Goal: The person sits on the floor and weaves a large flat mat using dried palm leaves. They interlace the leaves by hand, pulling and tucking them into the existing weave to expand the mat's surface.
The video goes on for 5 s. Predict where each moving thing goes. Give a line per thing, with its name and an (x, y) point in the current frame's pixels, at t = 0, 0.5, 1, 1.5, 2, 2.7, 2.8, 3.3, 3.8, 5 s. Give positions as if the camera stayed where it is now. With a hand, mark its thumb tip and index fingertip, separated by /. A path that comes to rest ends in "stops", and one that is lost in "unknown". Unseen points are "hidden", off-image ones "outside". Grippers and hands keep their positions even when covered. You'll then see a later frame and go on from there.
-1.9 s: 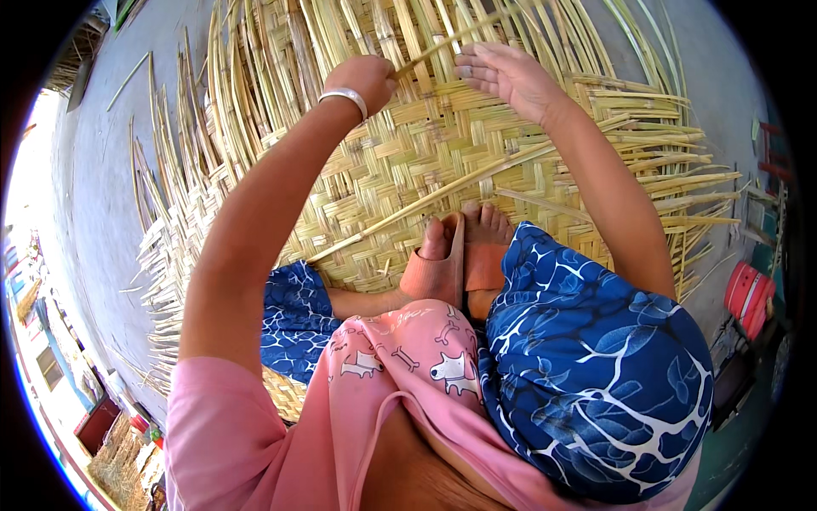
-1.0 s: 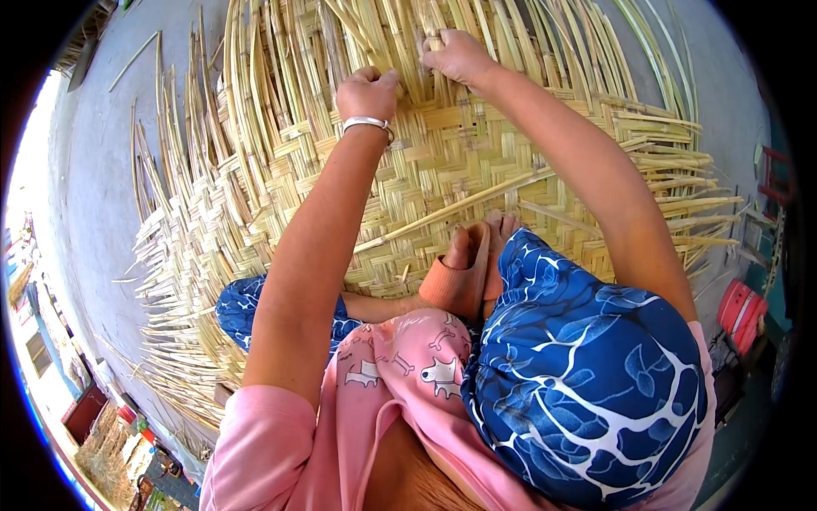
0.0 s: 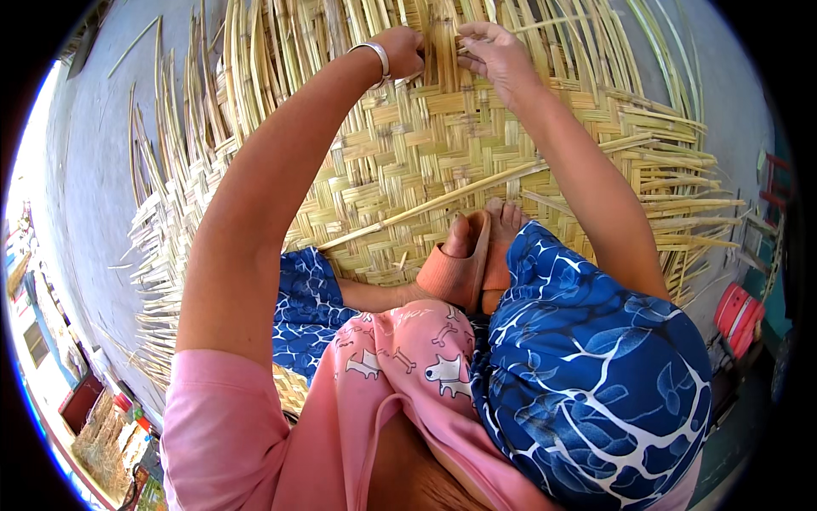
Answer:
narrow split palm strip: (511, 31) (562, 68) (555, 68) (571, 72) (573, 64) (579, 70) (581, 71) (583, 72) (555, 62) (551, 62)
left hand: (420, 65)/(416, 56) (394, 62)/(393, 42) (418, 110)/(409, 80) (348, 85)/(345, 84) (345, 81)/(345, 80) (410, 110)/(401, 75) (411, 111)/(402, 77) (408, 113)/(401, 78) (396, 115)/(389, 80) (388, 114)/(384, 77)
right hand: (463, 38)/(458, 29) (476, 66)/(473, 62) (476, 84)/(472, 69) (473, 64)/(484, 59) (465, 54)/(479, 50) (463, 71)/(482, 63) (465, 70)/(480, 63) (479, 75)/(492, 69) (650, 84)/(657, 84) (682, 130)/(682, 128)

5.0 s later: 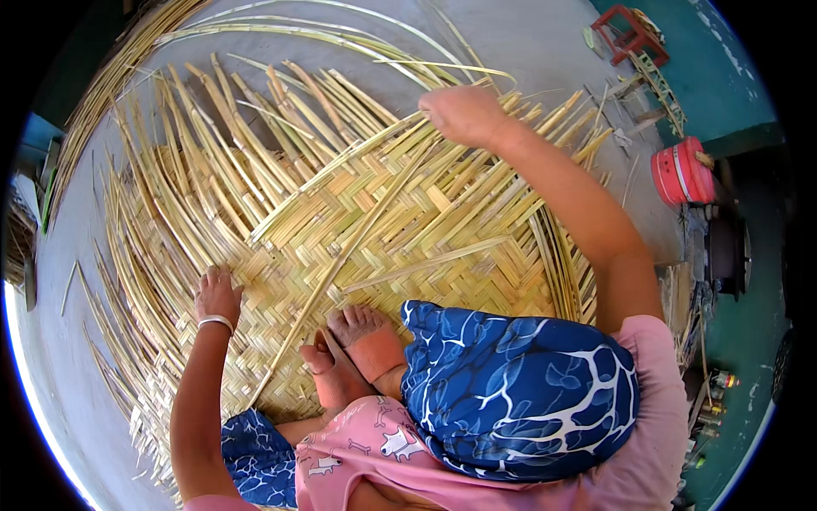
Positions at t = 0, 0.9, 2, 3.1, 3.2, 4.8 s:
short flat palm strip: (428, 263) (428, 263) (428, 263) (428, 263) (428, 263) (458, 255)
long thin pale green palm strip: (447, 66) (441, 154) stops
narrow split palm strip: (351, 153) (351, 153) (330, 149) (241, 197) (266, 183) (302, 199)
left hand: (239, 290)/(223, 265) (239, 287)/(226, 260) (274, 219)/(271, 212) (254, 211)/(252, 214) (261, 210)/(259, 210) (359, 296)/(358, 275)
right hand: (434, 115)/(436, 113) (496, 42)/(511, 42) (312, 232)/(316, 225) (275, 178)/(272, 172) (268, 175)/(264, 167) (400, 274)/(394, 264)

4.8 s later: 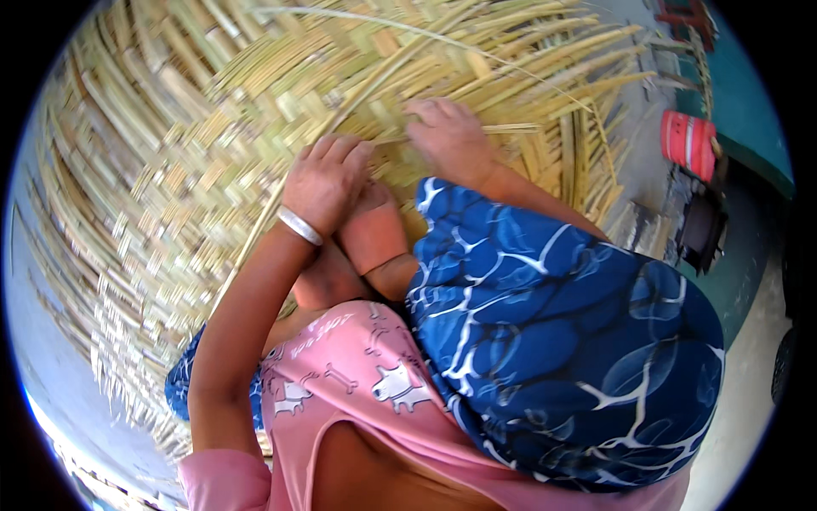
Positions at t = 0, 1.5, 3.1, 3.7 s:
short flat palm strip: (483, 130) (471, 86) hidden hidden
long thin pale green palm strip: (472, 49) (472, 49) (389, 24) (337, 94)
left hand: (358, 163)/(360, 135) (374, 145)/(370, 117) (271, 244)/(309, 211) (271, 302)/(298, 262)
right hand: (415, 140)/(409, 126) (457, 75)/(445, 82) (438, 35)/(433, 22) (421, 137)/(416, 127)

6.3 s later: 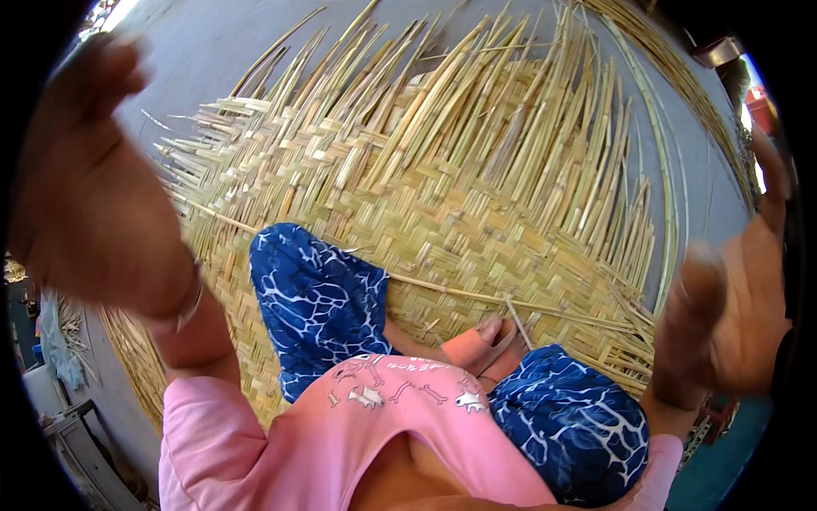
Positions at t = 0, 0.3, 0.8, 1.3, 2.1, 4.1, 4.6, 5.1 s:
wide yellow palm strip: (334, 54) (334, 54) (344, 53) (330, 37) outside hidden hidden hidden
left hand: (154, 33)/outside (300, 74)/(302, 71) (335, 79)/(338, 78) (340, 38)/(342, 43) (348, 47)/(352, 50) unknown
right hand: (649, 196)/(683, 123) (472, 146)/(451, 99) (374, 89)/(378, 89) (348, 19)/(353, 20) (343, 30)/(344, 31) unknown

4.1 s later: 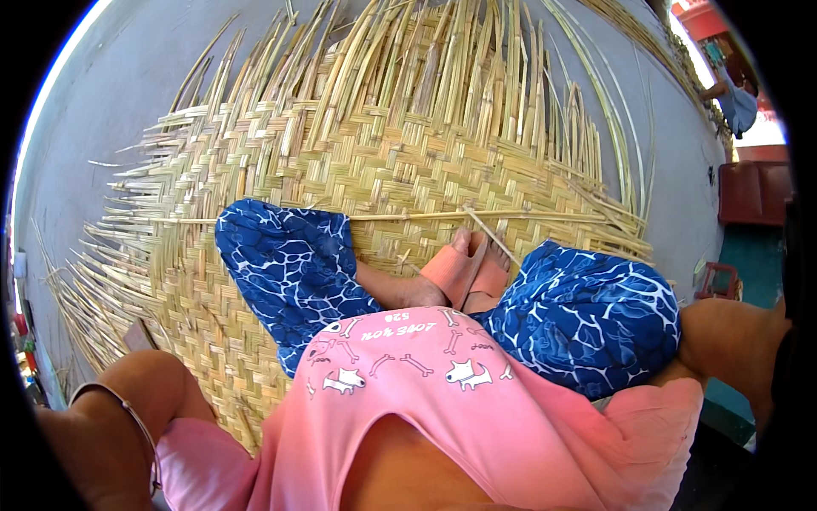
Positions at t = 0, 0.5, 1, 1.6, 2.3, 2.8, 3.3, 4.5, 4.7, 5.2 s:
wide yellow palm strip: hidden hidden hidden hidden hidden (620, 144) (604, 146) (577, 129) stops

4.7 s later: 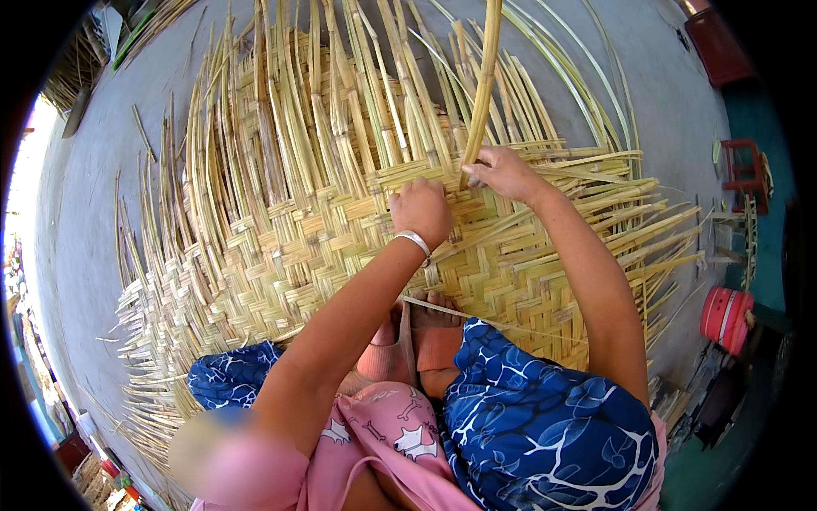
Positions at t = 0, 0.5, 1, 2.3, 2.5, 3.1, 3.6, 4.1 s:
wide yellow palm strip: (484, 87) (489, 91) (435, 83) (525, 98) (528, 96) (536, 99) (449, 89) (433, 91)
narrow split palm strip: (453, 162) (453, 162) (453, 162) (484, 154) (481, 153) (507, 118) (519, 139) (518, 143)
left hand: (439, 204)/(436, 198) (444, 201)/(436, 195) (443, 201)/(435, 194) (476, 146)/(477, 145) (478, 147)/(478, 147) (481, 147)/(472, 142) (473, 158)/(471, 150) (479, 157)/(476, 149)
right hand: (463, 169)/(463, 167) (463, 166)/(462, 167) (456, 172)/(466, 166) (473, 167)/(472, 172) (474, 170)/(472, 172) (478, 170)/(475, 175) (463, 167)/(472, 167) (525, 161)/(520, 160)

